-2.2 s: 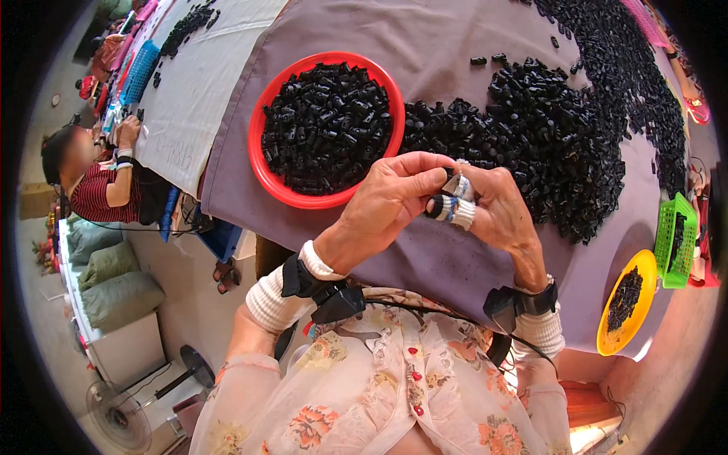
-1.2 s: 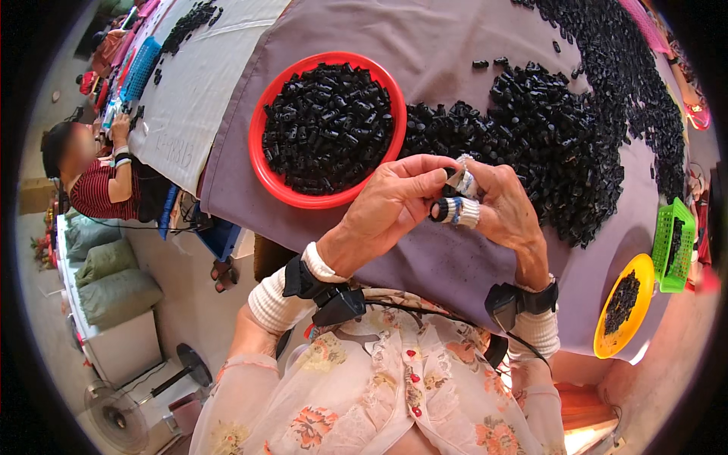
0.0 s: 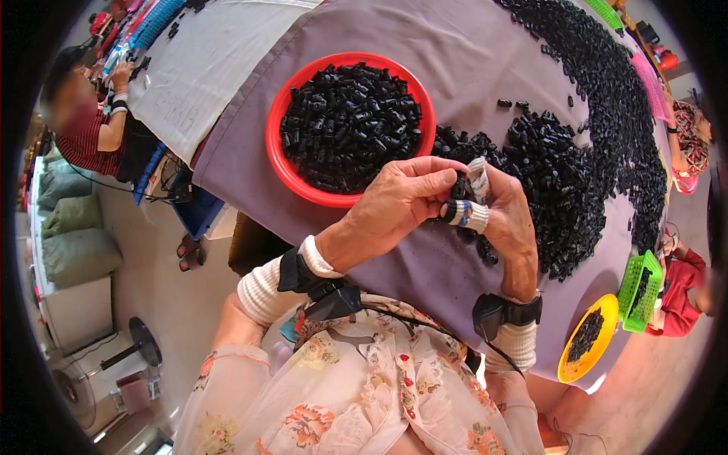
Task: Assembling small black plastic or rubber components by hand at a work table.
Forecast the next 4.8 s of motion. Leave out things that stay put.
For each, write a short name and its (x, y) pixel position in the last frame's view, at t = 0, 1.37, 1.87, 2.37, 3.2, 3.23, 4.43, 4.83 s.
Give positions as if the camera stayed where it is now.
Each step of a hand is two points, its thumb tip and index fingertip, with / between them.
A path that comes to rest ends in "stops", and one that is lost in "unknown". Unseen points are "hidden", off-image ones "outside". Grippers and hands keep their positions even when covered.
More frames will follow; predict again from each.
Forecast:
small black plastic part: (460, 185) (464, 195) (465, 200) (464, 190) (463, 192) (463, 192) hidden hidden
left hand: (443, 168)/(463, 168) (453, 177)/(469, 177) (455, 180)/(469, 179) (453, 176)/(468, 176) (455, 183)/(464, 175) (454, 182)/(463, 175) (446, 220)/(449, 207) (454, 173)/(463, 167)
right hand: (443, 207)/(460, 189) (452, 217)/(469, 203) (448, 223)/(470, 201) (448, 220)/(462, 203) (450, 209)/(469, 193) (449, 209)/(468, 193) (501, 210)/(497, 194) (484, 203)/(491, 193)

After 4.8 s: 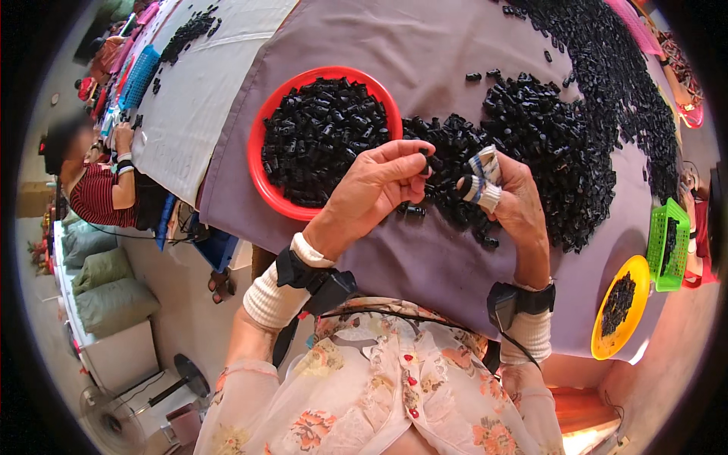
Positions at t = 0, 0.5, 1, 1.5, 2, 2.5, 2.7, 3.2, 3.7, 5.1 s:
small black plastic part: (425, 164) (427, 162) (429, 162) (433, 160) (426, 162) (433, 172) (435, 173) stops
left hand: (420, 164)/(431, 155) (408, 150)/(432, 144) (412, 154)/(426, 144) (416, 157)/(427, 149) (404, 152)/(425, 143) (412, 158)/(430, 148) (414, 158)/(433, 150) (418, 155)/(438, 153) stops
right hand: (461, 187)/(469, 175) (423, 194)/(441, 174) (425, 184)/(443, 165) (426, 183)/(439, 162) (423, 186)/(439, 167) (425, 199)/(445, 170) (426, 199)/(443, 170) (429, 199)/(438, 172) (427, 204)/(441, 180) (425, 203)/(444, 185)

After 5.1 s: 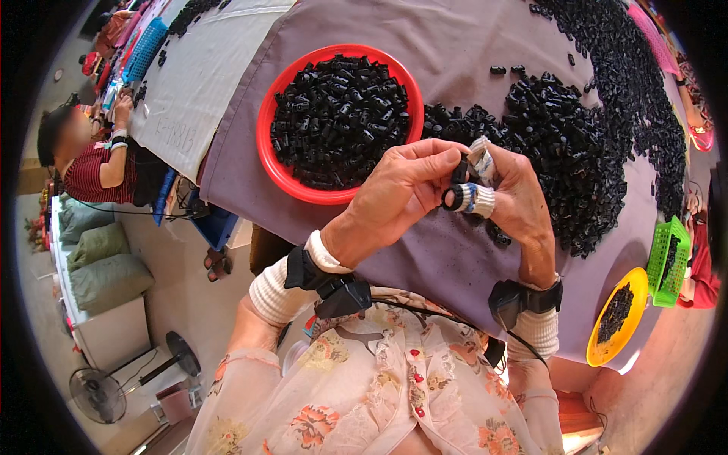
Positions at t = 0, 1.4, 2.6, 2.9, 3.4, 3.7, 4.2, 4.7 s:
small black plastic part: (461, 169) (456, 163) (447, 162) (452, 166) (453, 171) stops
left hand: (448, 147)/(465, 151) (443, 145)/(463, 146) (432, 149)/(452, 146) (435, 151)/(456, 148) stops
right hand: (447, 195)/(466, 178) (442, 195)/(457, 164) (447, 182)/(467, 153) (440, 192)/(462, 163) (438, 198)/(460, 170) (439, 196)/(461, 170) stops

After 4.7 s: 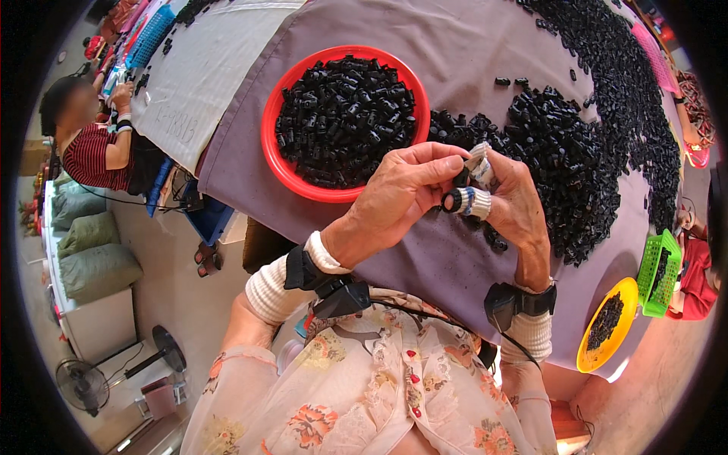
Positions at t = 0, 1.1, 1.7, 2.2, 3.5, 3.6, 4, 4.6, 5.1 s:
small metal trimming blade: (473, 163) (470, 167) (466, 170) (461, 176) (465, 174) (472, 168) (471, 169) stops
left hand: (449, 157)/(465, 154) (447, 158)/(463, 155) (449, 158)/(463, 157) (447, 162)/(459, 160) (448, 163)/(463, 161) (447, 161)/(462, 156) (441, 160)/(453, 153) (448, 180)/(465, 173) (445, 180)/(462, 165)
right hand: (446, 198)/(470, 179) (444, 203)/(468, 182) (443, 202)/(452, 180) (441, 203)/(444, 174) (440, 207)/(450, 191) (443, 201)/(462, 191) (454, 193)/(466, 177) (462, 196)/(469, 183) (449, 208)/(471, 186)

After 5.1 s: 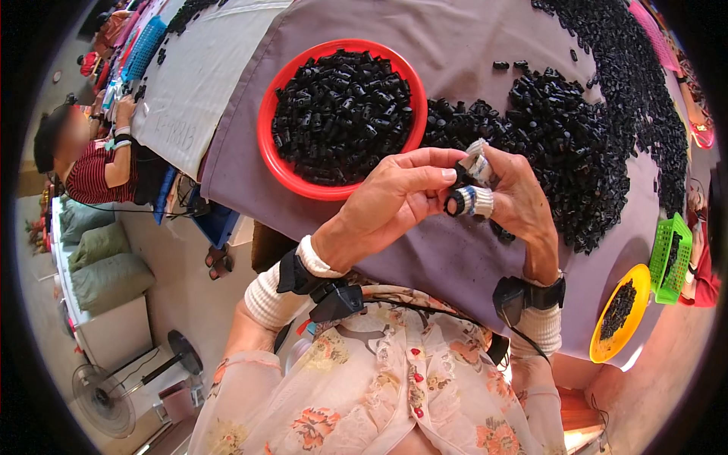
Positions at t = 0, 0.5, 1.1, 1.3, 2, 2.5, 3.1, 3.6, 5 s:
left hand: (444, 172)/(461, 155) (442, 164)/(462, 154) (445, 159)/(460, 153) (446, 161)/(462, 155) (445, 158)/(463, 155) (451, 162)/(467, 155) (451, 158)/(464, 155) (451, 158)/(463, 153) (445, 158)/(460, 150)
right hand: (451, 200)/(473, 176) (453, 198)/(462, 173) (453, 195)/(464, 174) (454, 195)/(463, 175) (467, 191)/(466, 176) (455, 208)/(464, 176) (451, 201)/(465, 183) (449, 203)/(463, 176) (473, 178)/(479, 160)

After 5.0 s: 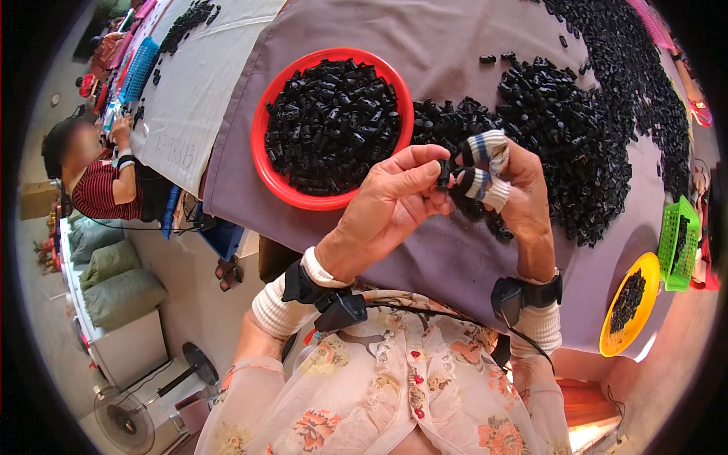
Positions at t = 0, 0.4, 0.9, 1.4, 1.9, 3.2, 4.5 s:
small black plastic part: (442, 174) (441, 173) (442, 173) (446, 164) (446, 175) (460, 175) (458, 178)
left hand: (429, 161)/(444, 152) (427, 159)/(439, 152) (426, 153)/(438, 156) (418, 151)/(432, 151) (428, 151)/(446, 152) (441, 175)/(440, 169) (439, 175)/(440, 170)
right hand: (461, 180)/(466, 160) (453, 190)/(451, 153) (452, 187)/(453, 154) (454, 187)/(457, 159) (457, 188)/(460, 154) (471, 190)/(468, 166) (478, 190)/(473, 163)

